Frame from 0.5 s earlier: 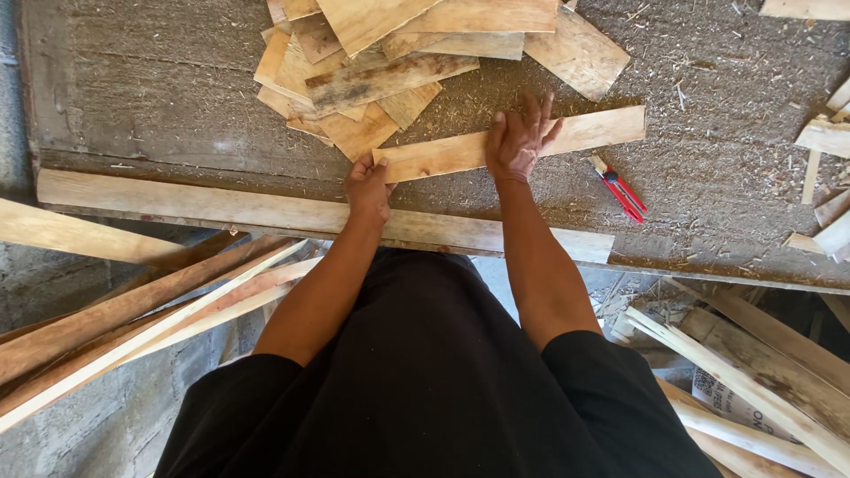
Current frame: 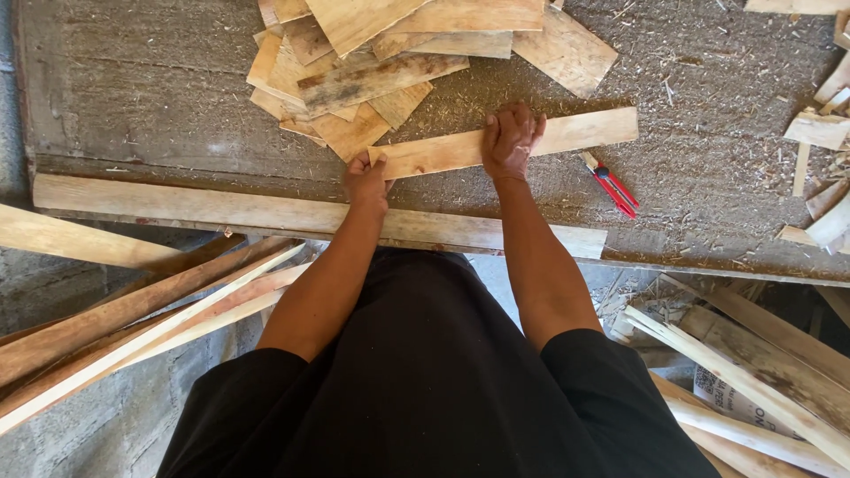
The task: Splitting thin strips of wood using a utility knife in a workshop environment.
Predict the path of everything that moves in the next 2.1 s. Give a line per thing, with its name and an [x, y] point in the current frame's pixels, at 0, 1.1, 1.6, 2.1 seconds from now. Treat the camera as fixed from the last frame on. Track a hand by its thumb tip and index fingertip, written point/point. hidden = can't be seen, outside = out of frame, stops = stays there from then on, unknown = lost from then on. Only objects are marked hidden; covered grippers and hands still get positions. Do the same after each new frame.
thin light wood strip: [503, 143] [518, 140] [524, 128] [557, 116]
left hand: [384, 153]/[379, 152] [414, 184]/[411, 161] [447, 186]/[446, 185] [488, 211]/[492, 203]
right hand: [492, 113]/[493, 119] [601, 186]/[629, 164] [554, 163]/[563, 152] [544, 163]/[553, 150]

